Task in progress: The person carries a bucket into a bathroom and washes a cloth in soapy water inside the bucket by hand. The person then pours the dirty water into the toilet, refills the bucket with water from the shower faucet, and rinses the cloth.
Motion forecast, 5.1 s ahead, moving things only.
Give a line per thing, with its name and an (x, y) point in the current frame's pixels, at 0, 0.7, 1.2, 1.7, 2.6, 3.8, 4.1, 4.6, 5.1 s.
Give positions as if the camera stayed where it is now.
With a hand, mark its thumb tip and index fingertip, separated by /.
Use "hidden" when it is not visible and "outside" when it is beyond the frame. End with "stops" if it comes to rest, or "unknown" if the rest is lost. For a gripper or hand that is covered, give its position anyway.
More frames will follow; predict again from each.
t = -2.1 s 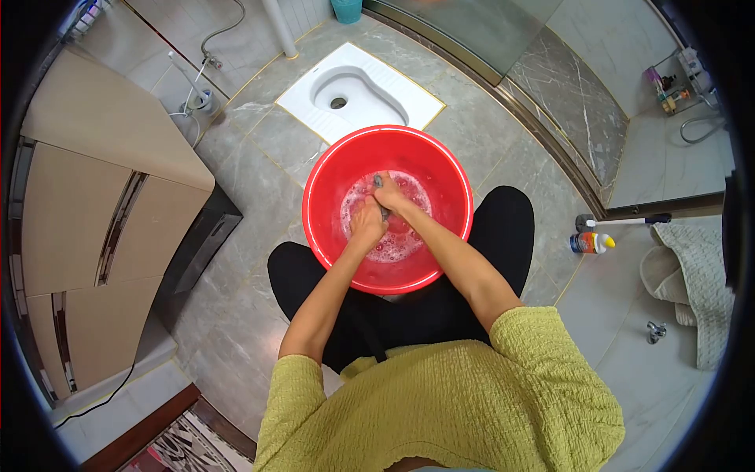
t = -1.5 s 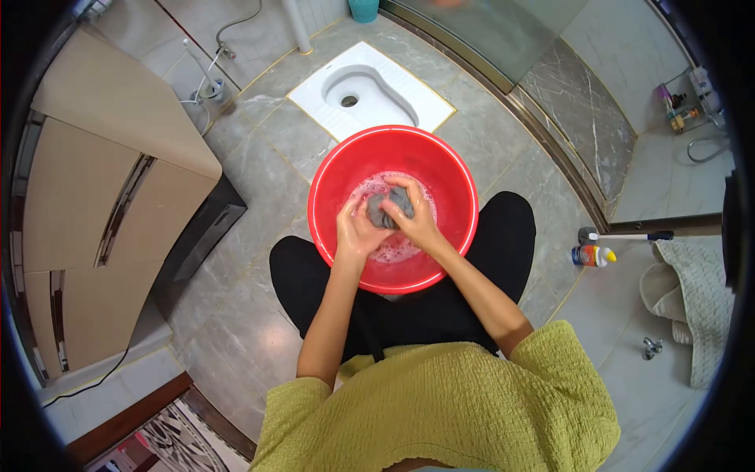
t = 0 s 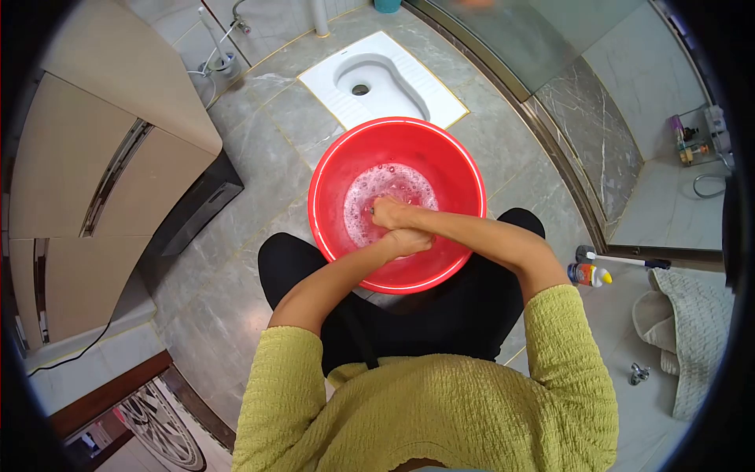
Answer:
red plastic bucket: (396, 205) (396, 205) (396, 205) (399, 215) (443, 113) (436, 98) (429, 102) (427, 101) (451, 81)
gray cloth: (382, 224) (394, 188) (382, 201) (394, 178) (243, 457) (327, 380) (321, 321) (335, 344) (341, 342)
left hand: (423, 238)/(427, 228) (371, 170)/(356, 167) (373, 188)/(374, 189) (401, 204)/(379, 161) outside/(234, 441) (347, 368)/(303, 361) (343, 296)/(303, 307) (352, 326)/(308, 337) (360, 326)/(311, 324)
right hand: (378, 217)/(382, 217) (395, 160)/(389, 172) (387, 193)/(394, 186) (400, 297)/(396, 276) (474, 114)/(471, 119) (438, 66)/(437, 70) (414, 65)/(417, 71) (395, 67)/(395, 71) (400, 40)/(398, 42)

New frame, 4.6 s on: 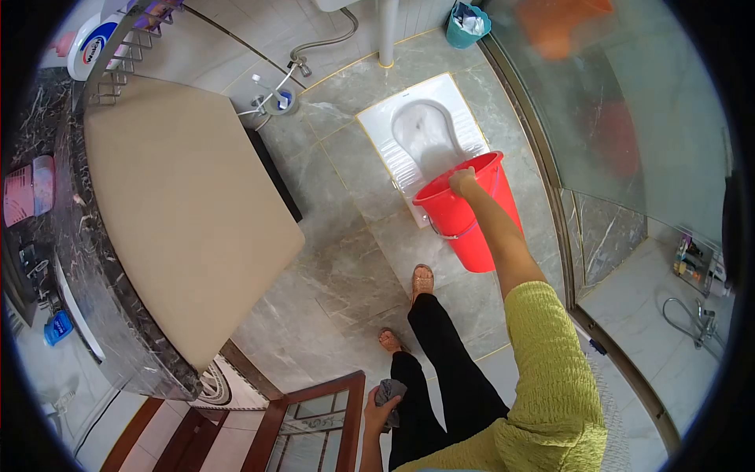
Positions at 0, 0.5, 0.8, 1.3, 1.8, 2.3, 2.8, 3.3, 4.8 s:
red plastic bucket: (470, 211) (492, 221) (507, 235) (542, 267) (631, 314) (682, 297) (695, 286) (694, 298) (692, 303)
gray cloth: (390, 396) (396, 403) (383, 410) (437, 424) (683, 291) stops
chrome faucet lever: (700, 309) (700, 309) (700, 309) (700, 309) (700, 309) (700, 309) (700, 309) (703, 307) (714, 317)
left hand: (400, 399)/(378, 389) (404, 406)/(384, 392) (394, 417)/(373, 399) (457, 429)/(435, 391) (667, 375)/(673, 353) (686, 310)/(682, 306) (698, 298)/(698, 291) (698, 300)/(698, 295) (695, 312)/(697, 308)
right hand: (454, 186)/(453, 183) (466, 189)/(464, 181) (483, 203)/(481, 196) (561, 337)/(560, 335) (618, 371)/(621, 365) (675, 332)/(678, 326) (709, 319)/(706, 323) (708, 320)/(707, 316) (710, 303)/(703, 301)

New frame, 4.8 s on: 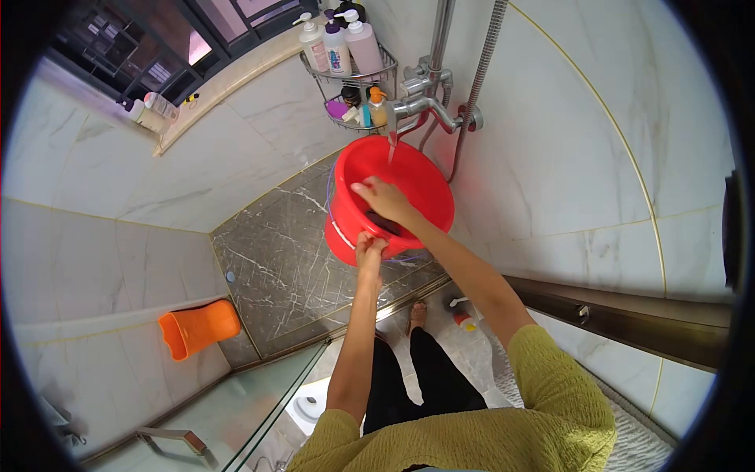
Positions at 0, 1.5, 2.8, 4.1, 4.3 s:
red plastic bucket: (388, 201) (378, 183) (384, 189) (388, 191) (390, 195)
left hand: (384, 241)/(378, 236) (369, 236)/(363, 227) (372, 232)/(365, 238) stops
right hand: (359, 185)/(369, 191) (391, 193)/(391, 191) (383, 151)/(383, 129) stops

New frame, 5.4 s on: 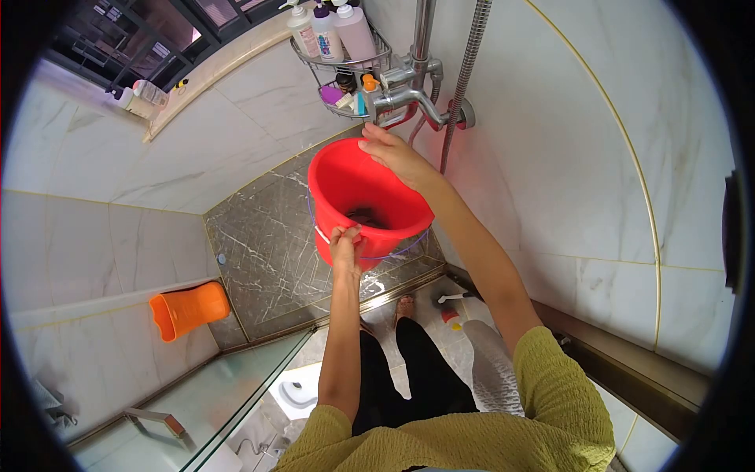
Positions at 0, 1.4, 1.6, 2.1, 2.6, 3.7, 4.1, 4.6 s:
red plastic bucket: (369, 202) (377, 196) (377, 195) (373, 200) (366, 215) (345, 297) (343, 306) (345, 315)
gray cloth: (366, 218) (366, 218) (366, 218) (366, 218) (366, 218) (324, 289) (352, 282) (357, 308)
left hand: (357, 227)/(348, 235) (363, 225)/(354, 228) (362, 225)/(355, 227) (352, 236)/(345, 234) (344, 259)/(337, 255) (321, 348)/(315, 343) (320, 360)/(312, 356) (320, 358)/(313, 355)

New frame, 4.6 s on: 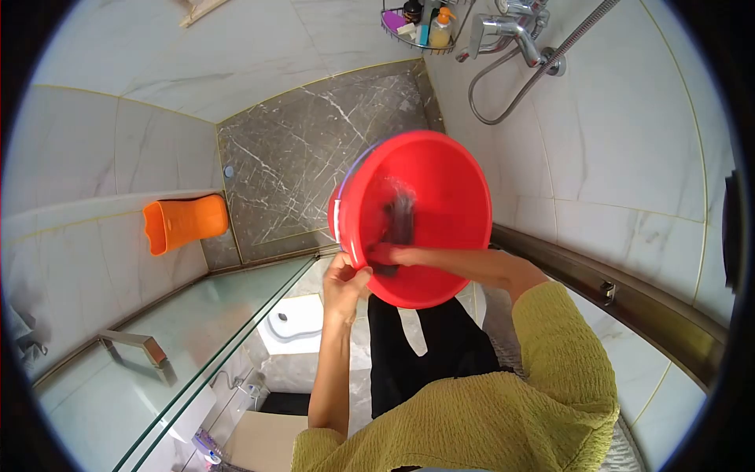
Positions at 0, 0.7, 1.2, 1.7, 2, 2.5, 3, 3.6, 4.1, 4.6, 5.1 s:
red plastic bucket: (412, 219) (381, 238) (374, 258) (354, 252) (380, 274) (357, 263) (364, 279) (345, 276) (356, 310) (351, 336) (349, 323)
gray cloth: (396, 228) (363, 259) (366, 240) (360, 207) (355, 272) (324, 261) (362, 263) (364, 245) (358, 272) (326, 371) (337, 359)
left hand: (369, 270)/(364, 264) (336, 292)/(333, 289) (332, 328)/(331, 316) (302, 326)/(299, 309) (348, 340)/(345, 329) (326, 321)/(325, 311) (323, 338)/(324, 326) (312, 342)/(309, 328) (333, 363)/(329, 350) (326, 383)/(323, 376) (343, 361)/(340, 356)
right hand: (370, 248)/(370, 253) (369, 293)/(374, 298) (330, 228)/(332, 223) (378, 239)/(375, 229) (340, 224)/(338, 226) (322, 307)/(316, 309) (346, 233)/(345, 227) (369, 263)/(368, 258) (361, 296)/(356, 297) (344, 359)/(335, 358) (351, 355)/(341, 353)

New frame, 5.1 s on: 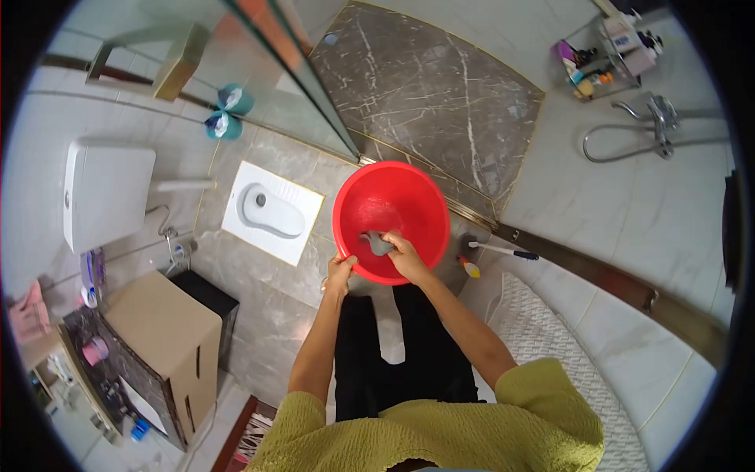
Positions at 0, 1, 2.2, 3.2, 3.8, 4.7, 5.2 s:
red plastic bucket: (390, 223) (322, 251) stops
gray cloth: (379, 243) (302, 269) (313, 268) (305, 271) (315, 258) (324, 264) (314, 266)
left hand: (355, 260)/(355, 252) (296, 274)/(295, 279) (314, 271)/(318, 272) (290, 272)/(302, 263) (322, 261)/(321, 261) (323, 272)/(311, 272) (312, 273)/(310, 267)
right hand: (389, 251)/(380, 242) (316, 284)/(308, 280) (307, 245)/(308, 248) (327, 250)/(313, 255) (304, 240)/(309, 250) (326, 248)/(337, 250) (315, 263)/(318, 256)

